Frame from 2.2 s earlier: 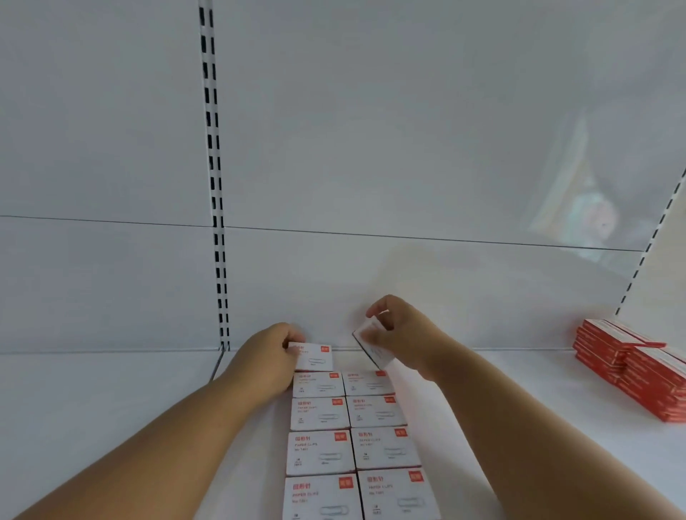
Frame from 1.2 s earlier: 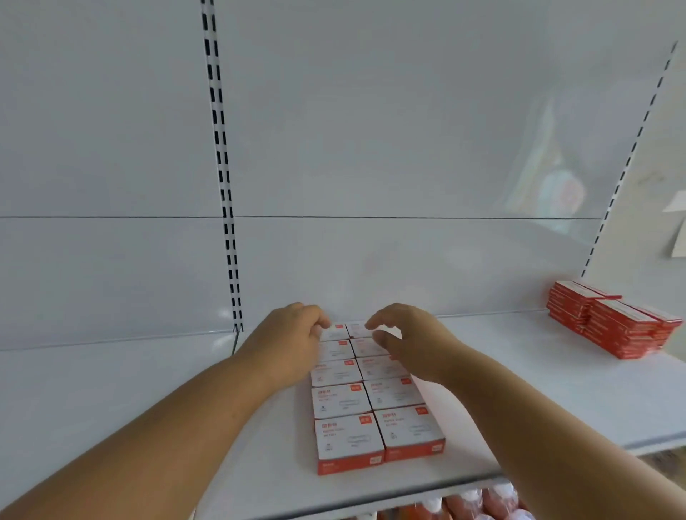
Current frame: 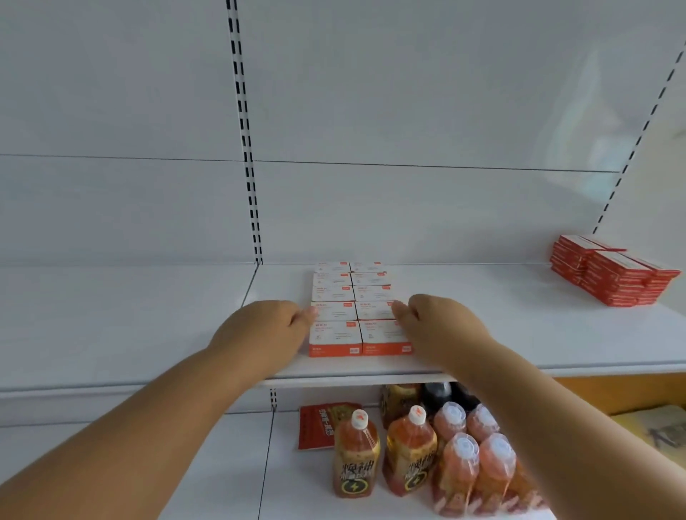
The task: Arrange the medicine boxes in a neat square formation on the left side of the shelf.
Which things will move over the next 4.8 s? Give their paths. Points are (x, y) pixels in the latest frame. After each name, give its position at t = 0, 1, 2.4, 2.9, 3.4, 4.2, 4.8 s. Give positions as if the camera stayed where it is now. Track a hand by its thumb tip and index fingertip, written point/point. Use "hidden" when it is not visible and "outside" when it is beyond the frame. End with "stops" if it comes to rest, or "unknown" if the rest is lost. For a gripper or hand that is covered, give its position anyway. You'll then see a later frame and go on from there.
left hand: (313, 305)/(291, 336) (321, 308)/(308, 326) (320, 270)/(307, 284) (319, 274)/(316, 281) (319, 261)/(306, 279) (339, 264)/(340, 257) (335, 249)/(345, 242)
right hand: (394, 300)/(411, 327) (396, 307)/(397, 309) (381, 268)/(398, 287) (388, 270)/(387, 270) (377, 261)/(389, 278) (359, 263)/(357, 257) (365, 259)/(363, 252)

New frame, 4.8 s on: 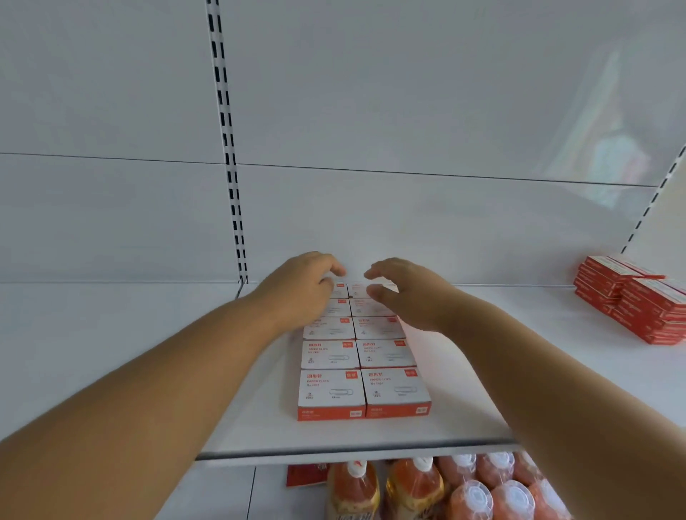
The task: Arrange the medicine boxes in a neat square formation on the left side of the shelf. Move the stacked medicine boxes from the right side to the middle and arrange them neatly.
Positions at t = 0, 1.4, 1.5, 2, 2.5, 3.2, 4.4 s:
left hand: (333, 273)/(345, 263) (307, 335)/(281, 380) (318, 340)/(293, 377) (316, 341)/(295, 377) (309, 313)/(296, 329) (312, 292)/(297, 315) (327, 255)/(314, 276)
right hand: (368, 285)/(365, 274) (406, 334)/(431, 373) (403, 336)/(427, 376) (407, 344)/(413, 355) (394, 314)/(416, 344) (396, 291)/(409, 311) (414, 255)/(424, 281)

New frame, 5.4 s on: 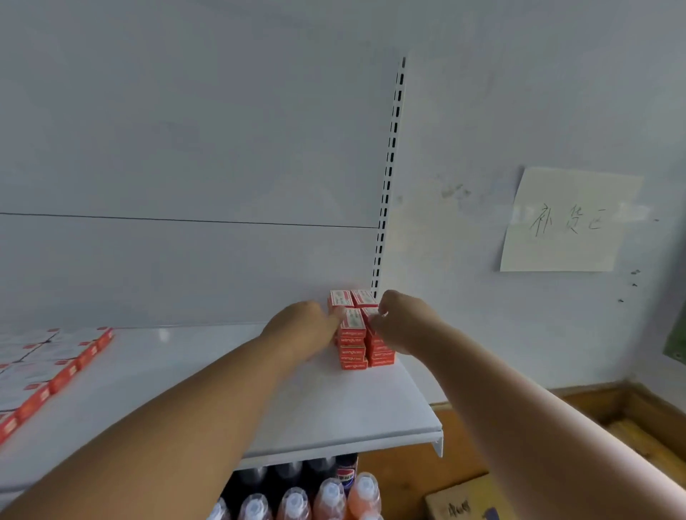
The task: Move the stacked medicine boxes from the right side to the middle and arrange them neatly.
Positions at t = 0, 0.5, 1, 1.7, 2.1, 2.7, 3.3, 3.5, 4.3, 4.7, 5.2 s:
small red and white staple box: (352, 319) (323, 293) (137, 396) (144, 433) (152, 428) (160, 428) stops
small red and white staple box: (374, 318) (377, 286) (195, 404) (192, 430) (203, 426) stops
small red and white staple box: hidden (349, 326) (349, 326) (349, 326) (349, 326) (349, 326) (350, 326) (349, 327) (178, 380) (194, 389) (206, 394)
small red and white staple box: hidden (376, 327) (376, 327) (376, 327) (376, 327) (376, 327) (377, 325) (383, 321) (244, 374) (240, 386) (228, 391)
left hand: (344, 306)/(323, 332) (314, 304)/(317, 303) (176, 391)/(147, 360) (184, 433)/(187, 404) (191, 431)/(194, 402) (216, 410)/(215, 368) (350, 322)/(324, 342) (329, 328)/(323, 342) (149, 353)/(166, 361) (163, 367)/(174, 379) (197, 386)/(206, 377)
right hand: (377, 314)/(381, 311) (377, 294)/(373, 285) (236, 393)/(218, 379) (220, 429)/(221, 392) (231, 424)/(225, 392) (272, 380)/(278, 358) (371, 328)/(384, 324) (393, 325)/(392, 315) (267, 361)/(251, 357) (260, 373)/(242, 372) (231, 380)/(234, 377)

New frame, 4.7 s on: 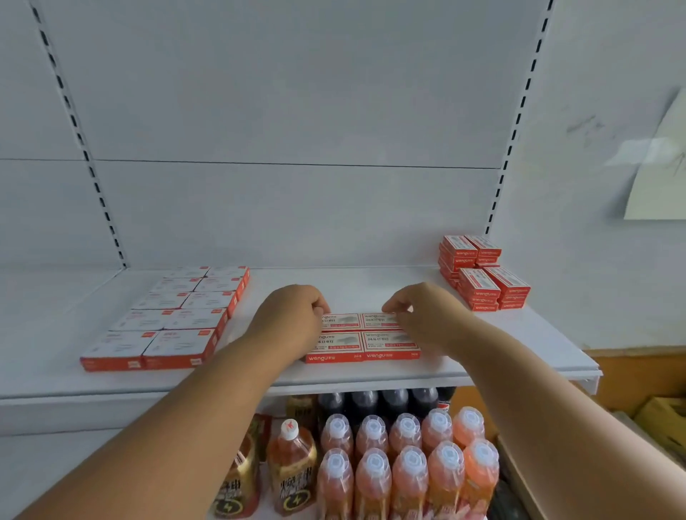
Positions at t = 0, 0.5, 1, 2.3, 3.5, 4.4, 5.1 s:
small red and white staple box: (339, 322) (352, 326) hidden (339, 322) stops
small red and white staple box: (479, 281) (479, 281) hidden (362, 253) (342, 306) stops
small red and white staple box: (507, 280) (507, 280) hidden (419, 257) (375, 305) hidden hidden
small red and white staple box: hidden hidden hidden hidden (477, 287) (485, 285) (464, 258)
small red and white staple box: hidden hidden hidden hidden (504, 286) (507, 281) (508, 261)
left hand: (317, 300)/(324, 312) (353, 317)/(354, 311) (417, 296)/(420, 289) (354, 249)/(341, 231) (331, 296)/(333, 304) (467, 280)/(451, 286) (453, 263)/(447, 236)
right hand: (404, 309)/(382, 309) (379, 314)/(375, 313) (466, 278)/(461, 276) (430, 261)/(421, 248) (392, 299)/(399, 301) (499, 282)/(508, 278) (499, 264)/(488, 256)

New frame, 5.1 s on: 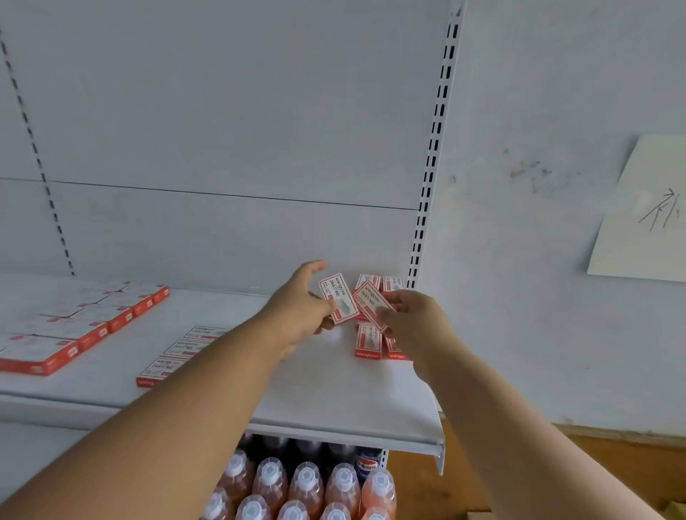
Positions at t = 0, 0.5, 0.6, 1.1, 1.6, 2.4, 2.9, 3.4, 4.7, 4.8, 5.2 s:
small red and white staple box: (339, 298) (229, 277) (211, 283) (224, 317) stops
small red and white staple box: (374, 306) (270, 290) (249, 292) (261, 320) (251, 322) (258, 322) stops
small red and white staple box: (369, 339) (369, 339) (369, 339) (369, 339) (369, 339) (371, 340) (356, 335) (262, 283) (250, 310) (250, 310) hidden
small red and white staple box: (396, 347) (396, 347) (396, 347) (396, 347) (396, 347) (389, 338) (384, 329) (318, 293) (268, 312) stops
left hand: (333, 302)/(332, 273) (231, 283)/(232, 261) (214, 287)/(215, 271) (220, 309)/(212, 316) (221, 312)/(218, 319) (369, 353)/(364, 321) (373, 355)/(360, 337) (275, 272)/(260, 258) (233, 306)/(238, 313) (232, 307)/(236, 311) (246, 290)/(252, 288)
right hand: (382, 309)/(371, 299) (285, 290)/(279, 285) (266, 289)/(261, 286) (281, 315)/(290, 323) (272, 317)/(279, 321) (385, 342)/(396, 336) (388, 347)/(387, 329) (313, 315)/(313, 283) (271, 311)/(287, 313) (271, 310)/(284, 308) (304, 289)/(310, 283)

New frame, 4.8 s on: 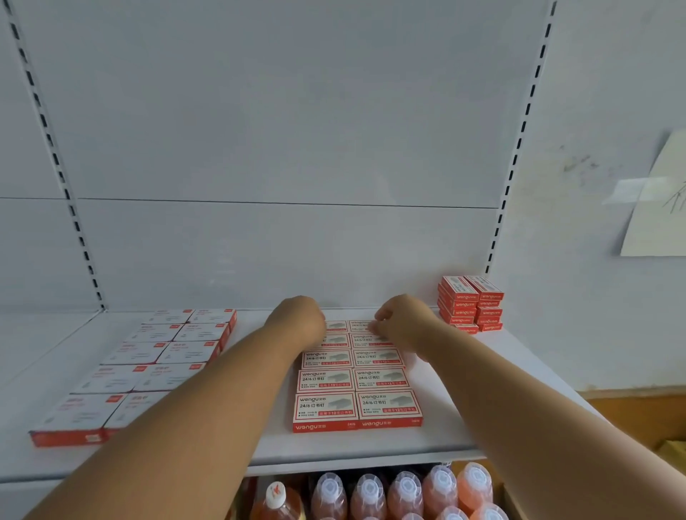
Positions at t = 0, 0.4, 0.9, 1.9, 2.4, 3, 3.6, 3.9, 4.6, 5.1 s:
small red and white staple box: (460, 286) (460, 286) (457, 287) (368, 307) (332, 384) (336, 384) (325, 392) (320, 396) stops
small red and white staple box: (485, 285) (485, 285) (483, 285) (435, 300) (383, 387) (387, 391) (394, 396) stops
small red and white staple box: hidden hidden hidden hidden (456, 293) (456, 293) (456, 293) (458, 294) (408, 288) (320, 363)
small red and white staple box: hidden hidden hidden (482, 293) (482, 293) (482, 293) (482, 293) (481, 292) (459, 283) (387, 358)
left hand: (316, 325)/(317, 328) (342, 306)/(339, 303) (457, 275)/(433, 297) (354, 297)/(368, 295) (317, 365)/(323, 349) (345, 394)/(343, 356) (468, 307)/(462, 297) (462, 291)/(445, 300) (403, 289)/(409, 274) (305, 358)/(326, 354)
right hand: (370, 324)/(376, 320) (409, 299)/(407, 291) (491, 286)/(498, 298) (455, 305)/(446, 297) (399, 373)/(382, 366) (377, 398)/(372, 371) (496, 303)/(492, 291) (484, 295)/(491, 301) (479, 281)/(475, 270) (412, 348)/(393, 341)

